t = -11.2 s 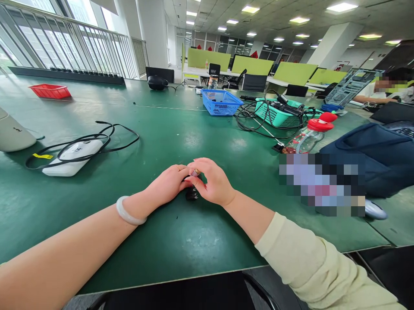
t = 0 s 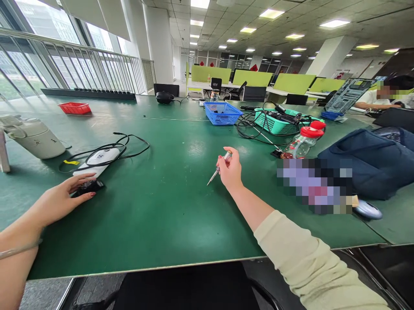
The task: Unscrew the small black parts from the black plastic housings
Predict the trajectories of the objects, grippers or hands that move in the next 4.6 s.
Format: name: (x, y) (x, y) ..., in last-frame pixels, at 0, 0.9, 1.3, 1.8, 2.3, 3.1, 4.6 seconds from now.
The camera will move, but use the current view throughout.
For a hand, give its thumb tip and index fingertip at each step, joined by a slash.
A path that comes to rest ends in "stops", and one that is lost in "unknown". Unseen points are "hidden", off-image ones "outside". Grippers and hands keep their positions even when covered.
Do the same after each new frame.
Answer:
clear-handled screwdriver: (219, 169) (216, 171) (217, 169) (216, 163) (217, 167) (214, 170) (211, 165)
black plastic housing: (91, 187) (187, 187) (189, 184) (189, 183) stops
left hand: (96, 186)/(93, 173) (188, 191)/(194, 185) (192, 189)/(197, 176) (194, 189)/(195, 174) (190, 186)/(194, 176) (193, 184)/(194, 177) (192, 183)/(195, 176)
right hand: (219, 156)/(222, 150) (209, 161)/(213, 166) (217, 151)/(217, 164) (215, 152)/(218, 161) (218, 151)/(221, 169) (213, 155)/(213, 170) (211, 160)/(216, 152)

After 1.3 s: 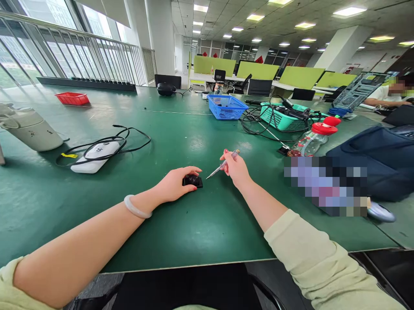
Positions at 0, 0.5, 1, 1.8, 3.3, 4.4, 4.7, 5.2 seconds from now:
right hand: (223, 146)/(222, 160) (220, 147)/(223, 157) (224, 146)/(226, 165) (219, 151)/(218, 167) (216, 156)/(222, 148) (217, 156)/(222, 150) (221, 155)/(228, 148) (224, 155)/(229, 149)

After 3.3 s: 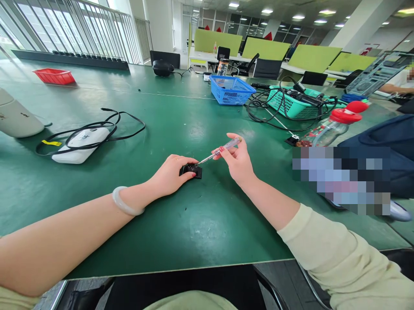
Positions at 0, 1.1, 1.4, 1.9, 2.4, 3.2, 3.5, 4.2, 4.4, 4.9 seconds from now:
right hand: (219, 147)/(225, 137) (220, 147)/(226, 139) (226, 146)/(233, 137) (228, 146)/(235, 140) (227, 148)/(232, 139) (225, 145)/(230, 138) stops

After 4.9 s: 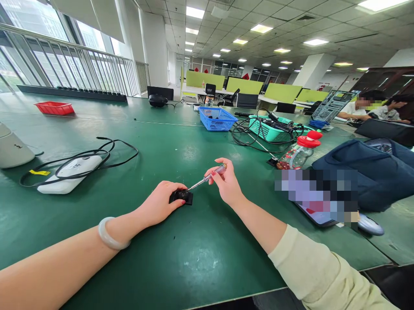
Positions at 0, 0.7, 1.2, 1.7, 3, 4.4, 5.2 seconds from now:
right hand: (210, 169)/(215, 163) (209, 169)/(214, 165) (211, 166)/(212, 167) (212, 166)/(211, 172) (214, 168)/(215, 171) stops

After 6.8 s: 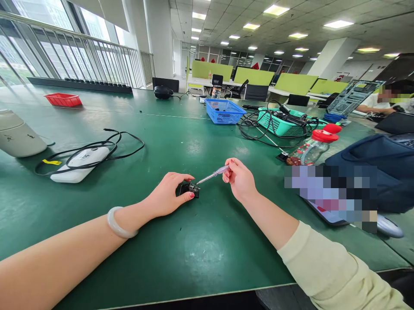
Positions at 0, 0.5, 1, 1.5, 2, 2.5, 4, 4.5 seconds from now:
clear-handled screwdriver: (214, 174) (213, 181) (215, 186) (218, 174) (209, 187) (207, 182) (217, 178) (214, 181)
small black part with metal terminals: (194, 189) (196, 202) (199, 210) stops
left hand: (193, 193)/(193, 181) (197, 211)/(198, 185) (196, 214)/(198, 184) (190, 196)/(196, 179) stops
right hand: (226, 158)/(227, 166) (222, 160)/(223, 170) (224, 160)/(225, 170) (232, 160)/(229, 167) (207, 192)/(209, 191) (206, 185)/(205, 183) (214, 179)/(217, 167) (208, 182)/(211, 169)

